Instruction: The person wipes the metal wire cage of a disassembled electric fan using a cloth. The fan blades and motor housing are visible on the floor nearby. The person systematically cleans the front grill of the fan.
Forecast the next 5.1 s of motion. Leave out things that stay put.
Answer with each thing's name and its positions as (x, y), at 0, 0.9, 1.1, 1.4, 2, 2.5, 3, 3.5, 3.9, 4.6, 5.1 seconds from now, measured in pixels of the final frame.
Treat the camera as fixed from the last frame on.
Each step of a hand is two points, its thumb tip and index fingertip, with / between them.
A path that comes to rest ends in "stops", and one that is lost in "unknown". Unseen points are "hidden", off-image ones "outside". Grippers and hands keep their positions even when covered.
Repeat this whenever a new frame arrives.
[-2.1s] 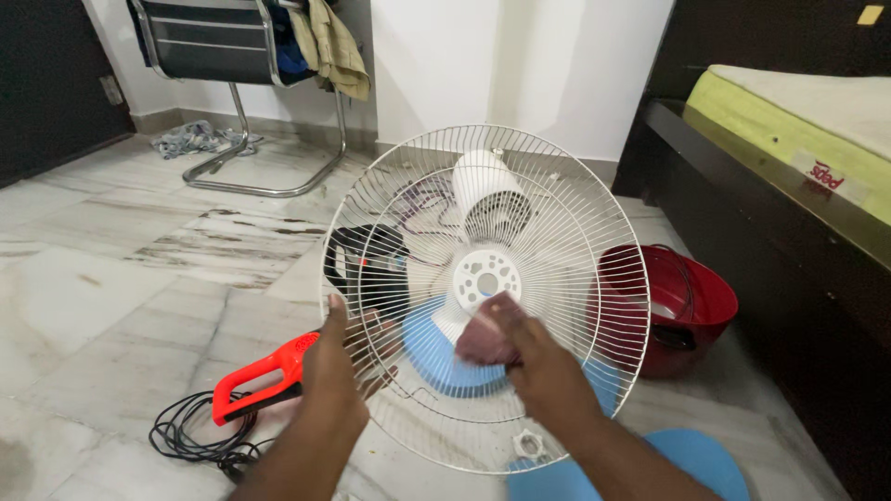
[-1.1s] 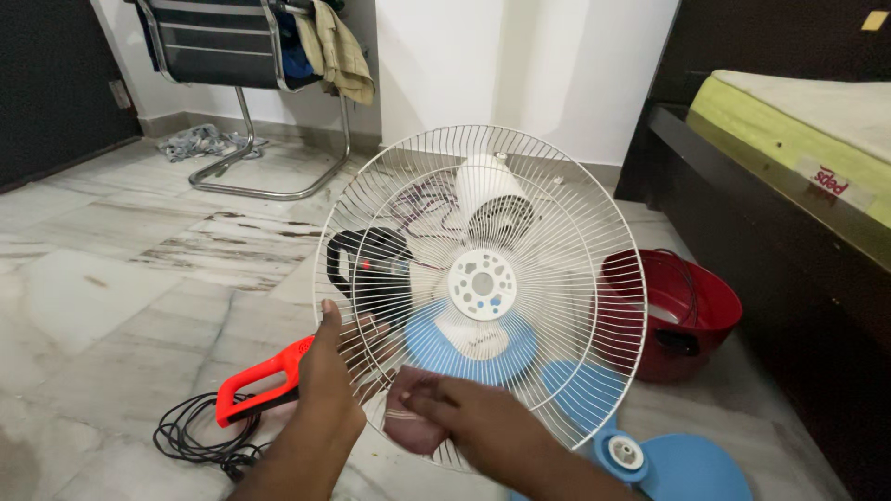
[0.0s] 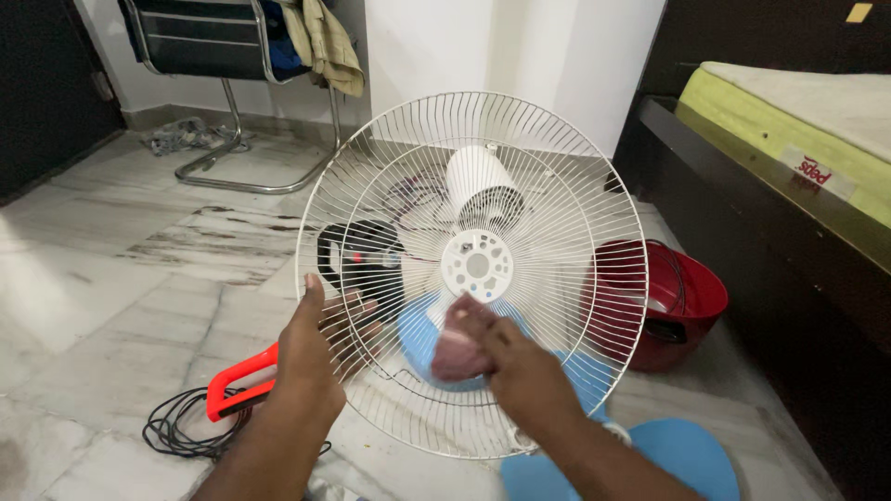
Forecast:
white wire fan grill: (476, 269) (458, 252) (447, 241) (460, 251) (470, 263) (479, 273) (477, 278) (479, 259) (467, 288) (497, 295) (486, 281)
maroon cloth: (462, 341) (433, 411) (499, 376) (431, 425) (500, 344) (567, 315) (525, 338) (595, 299) (595, 293) (540, 274) (525, 279)
left hand: (309, 278)/(356, 295) (290, 281)/(341, 290) (283, 276)/(334, 285) (295, 277)/(343, 284) (308, 279)/(355, 292) (321, 297)/(367, 308) (327, 303)/(365, 311) (326, 303)/(366, 305) (301, 293)/(334, 297) (324, 295)/(367, 318) (317, 296)/(363, 317)
right hand: (500, 377)/(460, 314) (456, 420)/(431, 397) (510, 378)/(494, 366) (457, 431)/(412, 409) (510, 380)/(506, 343) (550, 331)/(558, 311) (555, 347)/(531, 319) (595, 324)/(598, 303) (613, 315)/(601, 286) (555, 300)/(555, 254) (545, 317)/(532, 257)

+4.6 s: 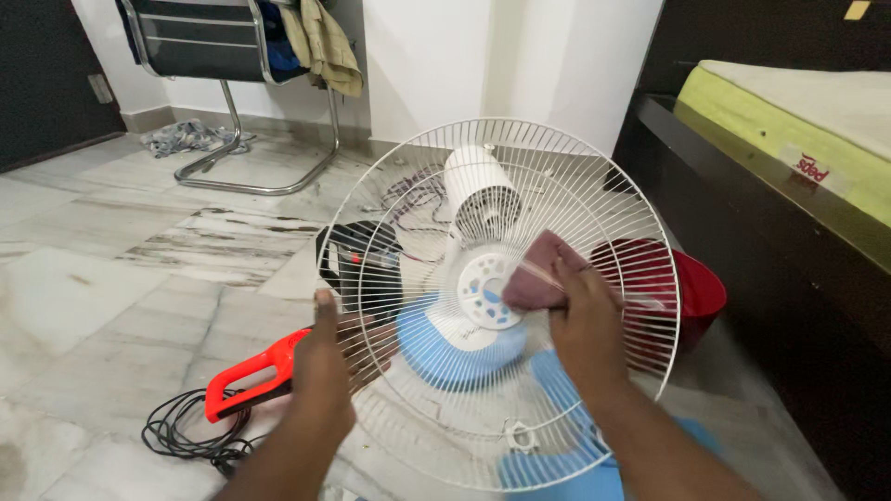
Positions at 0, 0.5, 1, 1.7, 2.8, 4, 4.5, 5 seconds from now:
white wire fan grill: (497, 295) (486, 282) (509, 282) (491, 262) (520, 292) (476, 263) (467, 250) (474, 287)
maroon cloth: (540, 274) (525, 279) (429, 312) (534, 261) (416, 281) (485, 322) (593, 295) (607, 278)
left hand: (323, 295)/(366, 318) (317, 296)/(363, 317) (340, 288)/(380, 304) (321, 278)/(370, 298) (357, 293)/(387, 308) (315, 297)/(352, 300) (320, 301)/(341, 297) (326, 294)/(334, 286)
right hand: (555, 301)/(555, 254) (545, 318)/(533, 258) (453, 351)/(430, 294) (533, 298)/(544, 245) (443, 310)/(427, 267) (513, 344)/(499, 310) (596, 300)/(586, 294) (611, 283)/(606, 274)

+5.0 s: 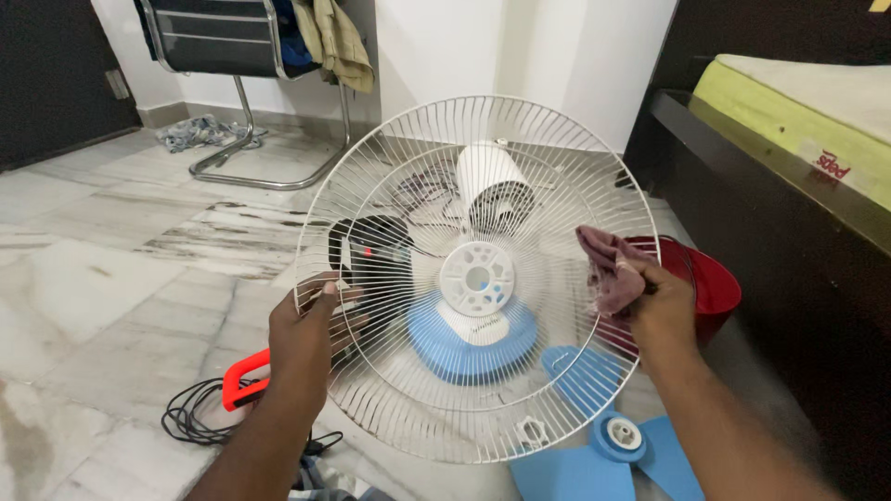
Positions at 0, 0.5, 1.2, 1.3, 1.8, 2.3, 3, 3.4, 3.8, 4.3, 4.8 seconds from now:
white wire fan grill: (477, 278) (481, 290) (480, 304) (481, 303) (493, 304) (516, 278) (503, 269) (525, 317) (528, 340) (537, 347) (533, 347)
maroon cloth: (611, 270) (610, 250) (588, 224) (577, 214) (572, 205) (494, 252) (481, 276) (422, 344) (466, 322) (512, 315) (483, 336)
left hand: (331, 284)/(339, 277) (334, 273)/(345, 279) (342, 266)/(354, 267) (339, 267)/(355, 273) (368, 271)/(385, 282) (353, 276)/(389, 287) (334, 288)/(375, 290) (349, 301)/(386, 309) (357, 302)/(392, 321) (414, 348)/(378, 277) (432, 356)/(440, 299)
right hand: (616, 275)/(610, 266) (618, 253)/(613, 243) (598, 222)/(585, 213) (594, 211)/(583, 195) (585, 210)/(579, 188) (512, 271)/(511, 236) (513, 304)/(493, 254) (446, 360)/(427, 330) (487, 351)/(474, 308) (530, 336)/(523, 312) (487, 364)/(482, 333)

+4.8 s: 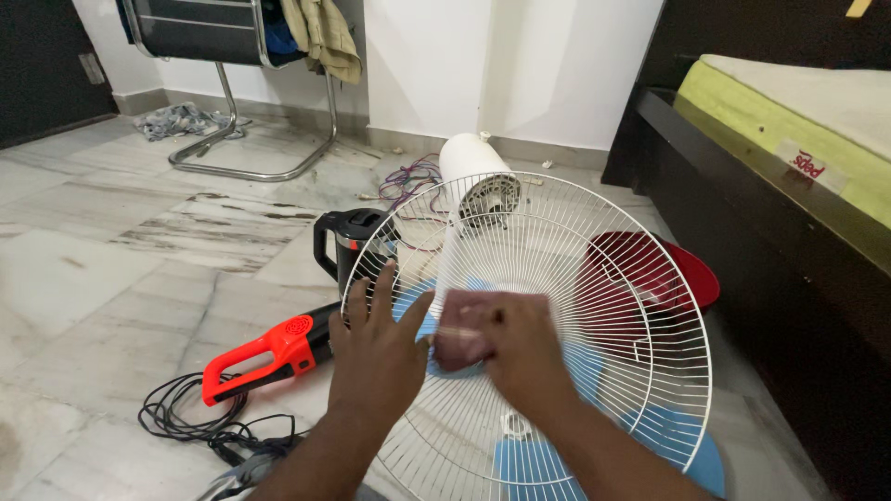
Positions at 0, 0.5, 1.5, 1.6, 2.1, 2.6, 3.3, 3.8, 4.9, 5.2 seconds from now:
maroon cloth: (469, 327) (524, 291) (388, 352) (384, 346) (396, 325) (388, 329) (365, 326) (477, 244) (406, 245) (389, 287)
left hand: (419, 346)/(428, 289) (259, 264)/(326, 245) (264, 257)/(340, 240) (285, 259)/(352, 253) (396, 286)/(389, 259) (240, 257)/(358, 261) (336, 251)/(382, 276) (371, 273)/(354, 246) (318, 260)/(367, 244) (356, 282)/(372, 264)
right hand: (473, 354)/(469, 323) (529, 315)/(524, 280) (393, 393)/(369, 348) (384, 382)/(363, 335) (388, 334)/(378, 302) (418, 336)/(394, 308) (386, 330)/(359, 300) (497, 266)/(488, 236) (409, 273)/(403, 250) (403, 326)/(400, 293)

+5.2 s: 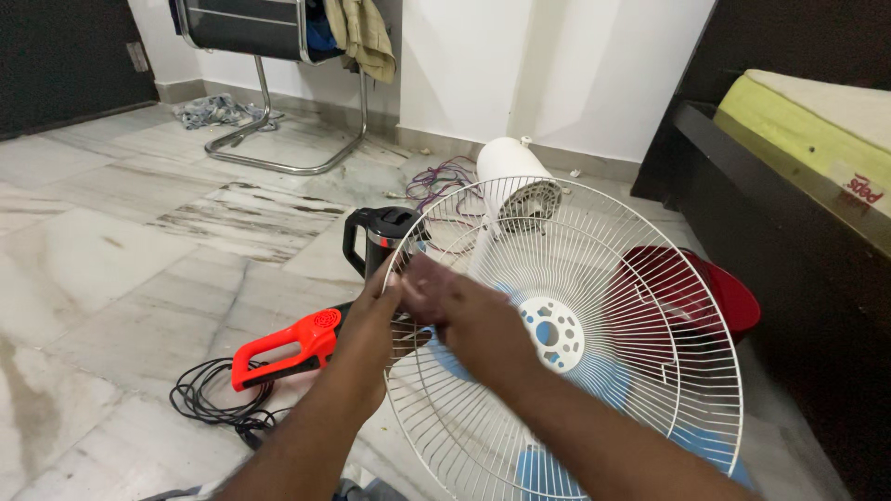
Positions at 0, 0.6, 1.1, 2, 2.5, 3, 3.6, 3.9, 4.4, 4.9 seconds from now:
maroon cloth: (426, 287) (419, 352) (474, 359) (471, 456) (497, 479) (411, 393) (471, 220) (443, 240) (431, 414) (420, 397)
left hand: (396, 278)/(410, 262) (392, 291)/(401, 268) (397, 290)/(406, 274) (395, 292)/(408, 290) (411, 295)/(418, 303) (379, 284)/(413, 298) (387, 284)/(419, 290) (385, 275)/(419, 300) (386, 280)/(420, 304) (377, 278)/(408, 292)
right hand: (438, 327)/(436, 293) (434, 390)/(417, 348) (479, 383)/(467, 356) (505, 496)/(452, 436) (502, 494)/(499, 464) (421, 405)/(409, 385) (472, 214)/(472, 205) (446, 247)/(441, 237) (447, 445)/(430, 433) (425, 395)/(409, 397)

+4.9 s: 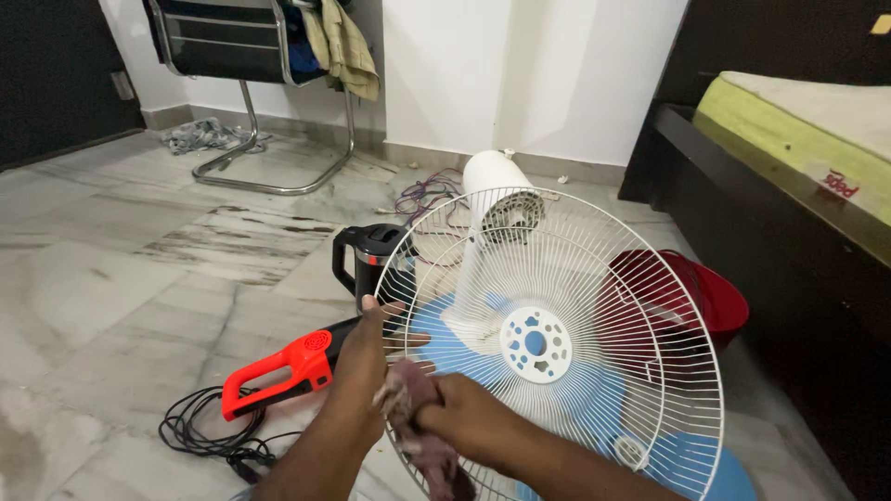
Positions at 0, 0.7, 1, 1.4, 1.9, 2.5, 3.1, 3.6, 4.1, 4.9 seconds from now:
white wire fan grill: (540, 347) (534, 346) (542, 347) (542, 342) (538, 344) (539, 347) (546, 342) (538, 344) (540, 342) (566, 332)
maroon cloth: (415, 417) (414, 358) (487, 306) (464, 295) (461, 257) (482, 244) (436, 288) (506, 225) (415, 409) (506, 479)
left hand: (366, 298)/(398, 310) (368, 300)/(402, 309) (375, 298)/(405, 315) (379, 298)/(405, 312) (381, 297)/(410, 316) (380, 300)/(409, 318) (378, 302)/(406, 315) (375, 301)/(407, 316) (377, 304)/(408, 314) (383, 285)/(391, 277)
right hand: (419, 415)/(404, 418) (419, 392)/(402, 374) (496, 333)/(493, 316) (474, 327)/(459, 303) (475, 286)/(447, 259) (477, 243)/(484, 224) (438, 280)/(436, 263) (510, 221)/(518, 202) (423, 419)/(400, 390) (486, 482)/outside

